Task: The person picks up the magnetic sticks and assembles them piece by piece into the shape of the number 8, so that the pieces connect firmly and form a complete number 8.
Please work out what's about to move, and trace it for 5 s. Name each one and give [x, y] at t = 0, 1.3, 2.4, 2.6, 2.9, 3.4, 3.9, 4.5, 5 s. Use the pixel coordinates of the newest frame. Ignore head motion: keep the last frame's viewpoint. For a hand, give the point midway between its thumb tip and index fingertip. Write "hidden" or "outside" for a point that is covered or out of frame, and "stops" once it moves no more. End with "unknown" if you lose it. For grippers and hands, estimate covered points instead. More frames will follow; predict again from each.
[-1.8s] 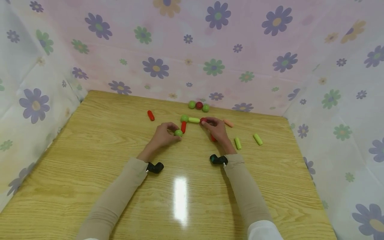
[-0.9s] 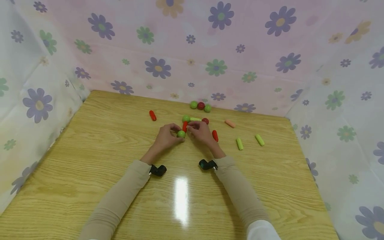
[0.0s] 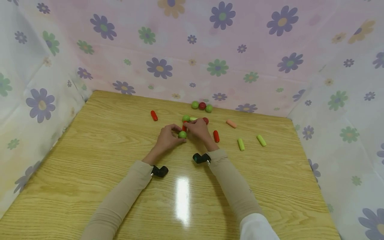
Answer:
red magnetic stick: [217, 136] hidden [216, 136] [216, 136] [216, 136] [215, 136] [216, 135] [215, 132] [210, 132]
right hand: [190, 128] [198, 125] [220, 132] [221, 133] [220, 135] [220, 136] [220, 138] [221, 134] [216, 133]

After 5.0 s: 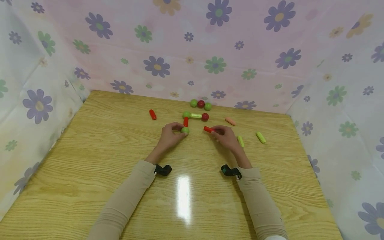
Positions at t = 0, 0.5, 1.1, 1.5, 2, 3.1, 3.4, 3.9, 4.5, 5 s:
red magnetic stick: [209, 130] [200, 132] [197, 132] stops
right hand: [215, 131] [206, 134] [203, 133] [203, 132] [202, 132] [202, 133] [204, 131] [210, 123] [215, 110] [211, 105]

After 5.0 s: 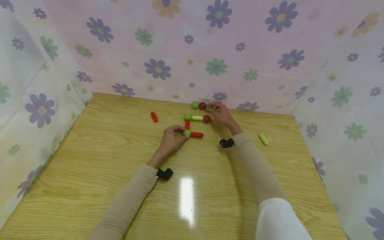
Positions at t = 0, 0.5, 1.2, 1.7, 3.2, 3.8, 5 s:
green magnetic ball: [209, 109] [212, 112] [216, 119] [214, 125] [208, 136] stops
right hand: [212, 107] [214, 110] [218, 117] [217, 123] [211, 134] [219, 130] [239, 123]

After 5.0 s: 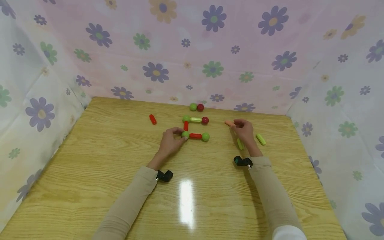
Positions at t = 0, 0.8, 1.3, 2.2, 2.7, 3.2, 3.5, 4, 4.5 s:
peach magnetic stick: [230, 123] [230, 124] [226, 121] [214, 125] [212, 127] [213, 126] [212, 127] [209, 127] [207, 127]
right hand: [237, 123] [237, 122] [230, 122] [220, 126] [217, 127] [220, 124] [219, 123] [215, 123] [212, 123]

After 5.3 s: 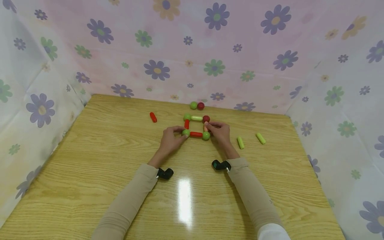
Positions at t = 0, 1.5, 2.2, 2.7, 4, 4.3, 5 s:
red magnetic stick: [153, 117] [153, 117] [153, 117] [152, 117] [164, 123] [172, 125] [178, 128]
left hand: [190, 133] [190, 129] [160, 121] [156, 115] [166, 124] [173, 129] [181, 130]

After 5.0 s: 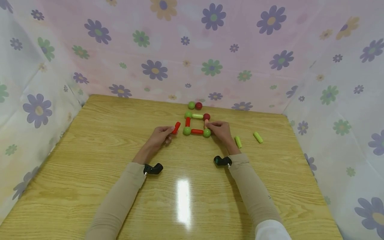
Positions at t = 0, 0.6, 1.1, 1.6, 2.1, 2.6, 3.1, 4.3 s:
red magnetic stick: [176, 128] [179, 137] [185, 139] [186, 138] [187, 139] stops
left hand: [179, 130] [183, 139] [188, 140] [189, 138] [190, 137] [187, 135] [185, 121] [193, 97]

